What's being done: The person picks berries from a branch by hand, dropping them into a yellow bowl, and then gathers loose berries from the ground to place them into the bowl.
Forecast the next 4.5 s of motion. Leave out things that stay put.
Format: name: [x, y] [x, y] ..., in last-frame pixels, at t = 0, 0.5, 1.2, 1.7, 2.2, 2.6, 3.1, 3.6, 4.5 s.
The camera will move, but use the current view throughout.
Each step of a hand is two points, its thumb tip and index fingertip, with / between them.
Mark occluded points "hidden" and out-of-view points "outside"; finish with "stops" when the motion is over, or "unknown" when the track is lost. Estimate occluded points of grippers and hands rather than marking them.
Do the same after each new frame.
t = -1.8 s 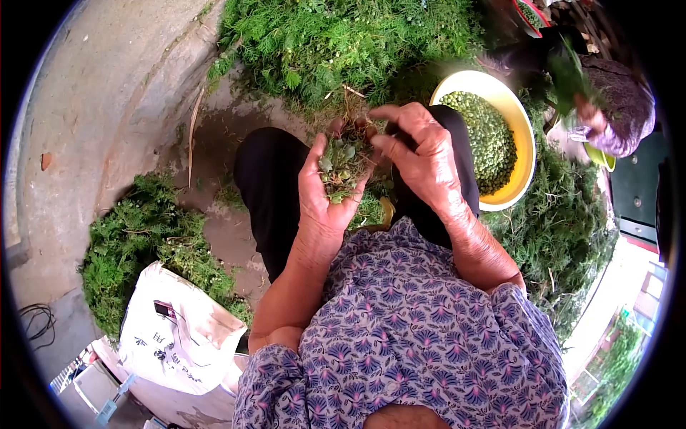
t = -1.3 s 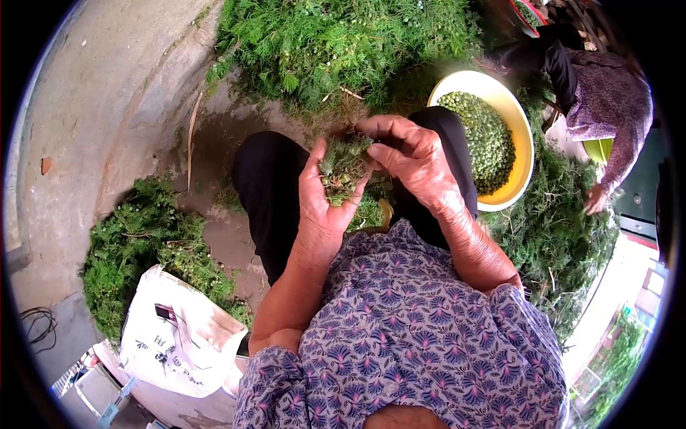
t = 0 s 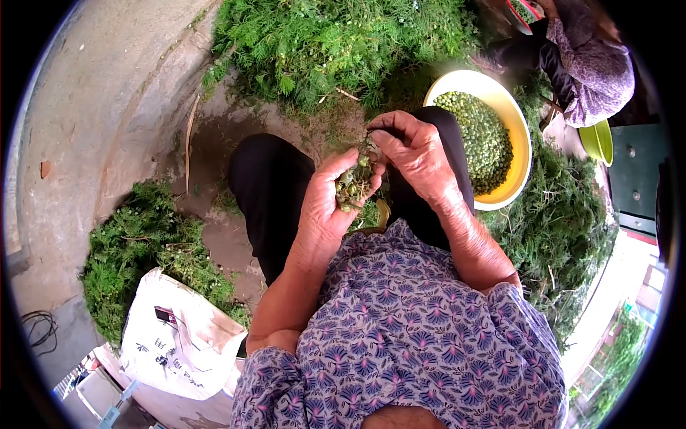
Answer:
handful of green sprigs and berries: [355, 180] [350, 183] [349, 186] [352, 189] [355, 191] [345, 182] [338, 174] stops
left hand: [349, 150]/[363, 152] [338, 146]/[347, 144] [339, 143]/[353, 149] [343, 150]/[356, 150] [348, 149]/[363, 150] [328, 143]/[350, 142] [312, 139]/[336, 128] [316, 141]/[341, 127] [316, 141]/[340, 131]
right hand: [375, 138]/[371, 125] [363, 163]/[364, 147] [409, 125]/[401, 123] [405, 128]/[394, 114] [372, 152]/[367, 144] [398, 119]/[400, 97] [386, 137]/[385, 120] [364, 153]/[357, 137] [402, 111]/[382, 106]

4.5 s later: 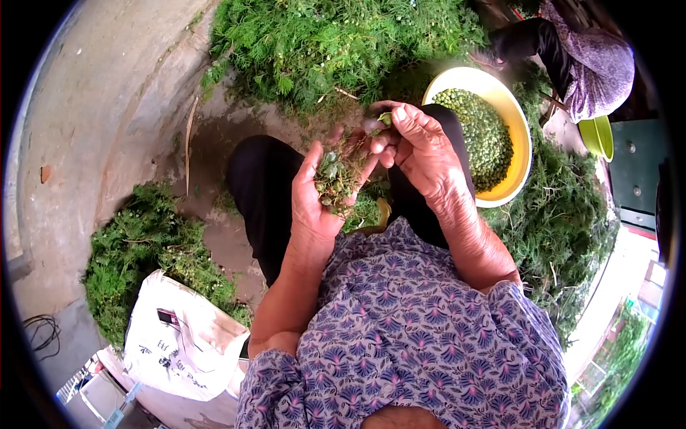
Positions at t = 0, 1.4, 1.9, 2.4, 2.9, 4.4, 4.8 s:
handful of green sprigs and berries: [336, 179] [347, 176] [350, 180] [354, 181] [356, 181] [345, 182] [345, 179]
left hand: [313, 142]/[338, 131] [322, 141]/[352, 129] [330, 143]/[364, 131] [336, 143]/[367, 135] [338, 143]/[373, 139] [328, 145]/[352, 140] [327, 145]/[355, 132]
right hand: [399, 110]/[379, 105] [384, 118]/[376, 113] [375, 125]/[363, 137] [379, 134]/[370, 144] [381, 134]/[362, 143] [363, 154]/[354, 141] [368, 141]/[364, 137]

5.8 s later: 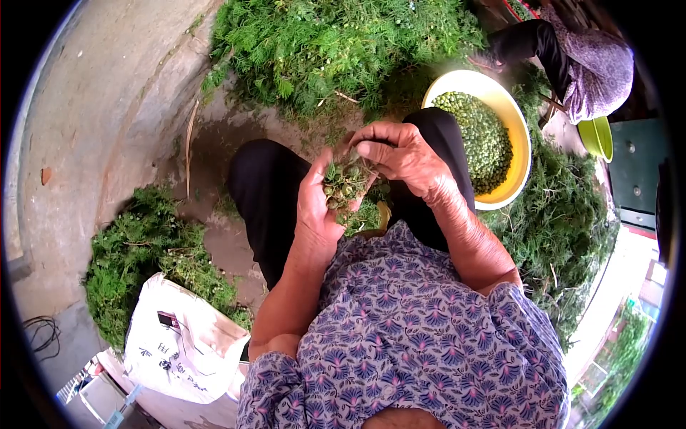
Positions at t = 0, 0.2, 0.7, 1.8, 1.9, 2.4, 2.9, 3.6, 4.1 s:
left hand: [326, 148]/[352, 140] [328, 149]/[353, 140] [342, 154]/[357, 154] [315, 147]/[347, 128] [314, 144]/[347, 126] [314, 148]/[346, 129] [311, 149]/[340, 133] [308, 152]/[337, 145] [314, 151]/[346, 148]
right hand: [359, 146]/[352, 147] [367, 140]/[357, 141] [366, 139]/[358, 138] [479, 111]/[477, 101] [423, 136]/[419, 125] [363, 162]/[365, 151] [353, 167]/[341, 154] [344, 170]/[333, 161] [352, 161]/[346, 146]

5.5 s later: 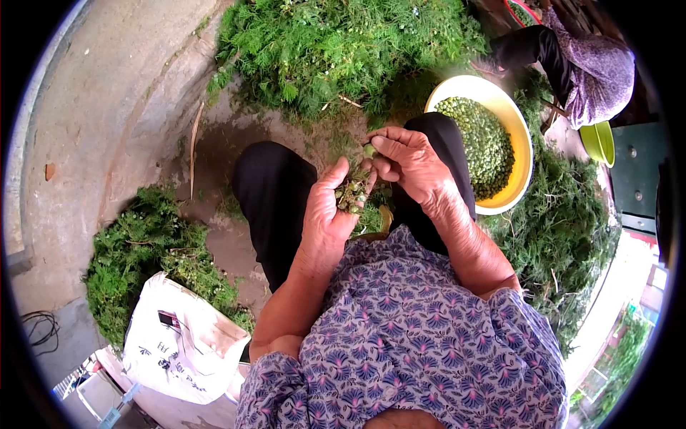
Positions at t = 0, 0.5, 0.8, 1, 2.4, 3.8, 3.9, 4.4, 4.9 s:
handful of green sprigs and berries: [352, 191] [340, 175] [339, 181] [338, 183] [326, 166] [350, 184] [352, 185] [351, 201] [331, 175]
left hand: [338, 157]/[352, 156] [308, 149]/[341, 135] [304, 149]/[338, 130] [305, 150]/[340, 130] [286, 148]/[318, 127] [344, 158]/[351, 156] [345, 157]/[351, 155] [344, 169]/[353, 168] [296, 154]/[328, 134]
right hand: [376, 139]/[364, 142] [398, 128]/[383, 139] [361, 165]/[354, 154] [359, 169]/[350, 152] [356, 189]/[355, 179] [382, 138]/[382, 128] [373, 149]/[369, 135] [359, 165]/[355, 159] [515, 113]/[517, 102]

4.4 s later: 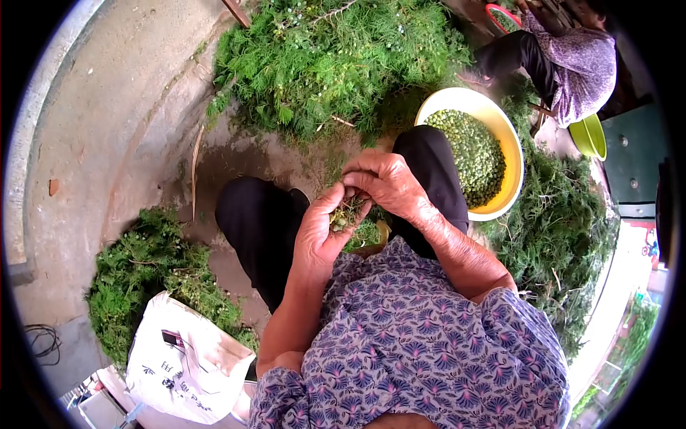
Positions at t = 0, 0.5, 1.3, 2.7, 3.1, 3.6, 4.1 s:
handful of green sprigs and berries: [345, 213] [325, 190] [331, 207] [338, 189] [334, 194] stops
left hand: [337, 185]/[345, 183] [292, 172]/[320, 152] [305, 172]/[337, 156] [302, 167]/[339, 149] [301, 165]/[338, 146] [308, 164]/[347, 150] [304, 163]/[344, 147]
right hand: [350, 179]/[346, 174] [498, 118]/[499, 108] [335, 202]/[329, 190] [356, 165]/[350, 150] [346, 186]/[340, 175] [342, 179]/[337, 169] [343, 188]/[336, 177]

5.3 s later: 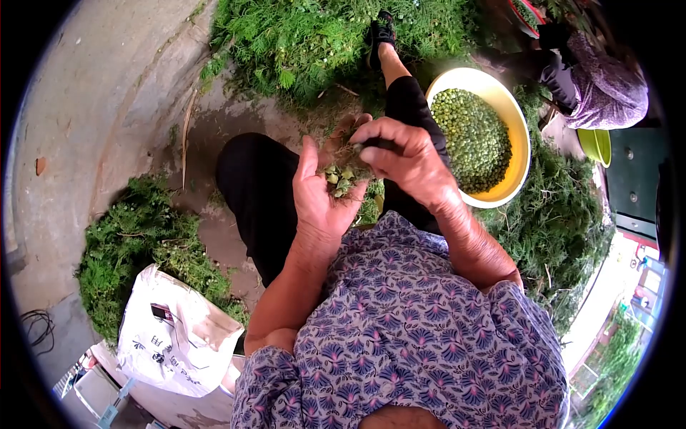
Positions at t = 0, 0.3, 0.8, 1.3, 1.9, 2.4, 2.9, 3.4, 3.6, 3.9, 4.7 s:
handful of green sprigs and berries: [344, 172] [338, 174] [339, 174] [340, 174] [349, 173] [355, 182] [343, 172] [351, 184] [351, 185] [351, 185] [343, 155]
left hand: [306, 136]/[352, 119] [303, 135]/[346, 116] [306, 136]/[349, 118] [304, 135]/[350, 120] [324, 138]/[358, 128] [354, 147]/[362, 147] [313, 137]/[348, 131] [352, 144]/[358, 145] [353, 147]/[362, 148] [339, 148]/[351, 151] [302, 137]/[344, 119]
right hand: [363, 158]/[356, 146] [358, 178]/[349, 162] [358, 177]/[352, 160] [354, 168]/[346, 161] [373, 136]/[366, 132] [368, 142]/[366, 133] [390, 121]/[383, 120] [370, 142]/[365, 141] [366, 146]/[362, 145] [382, 131]/[374, 138] [354, 178]/[345, 162]

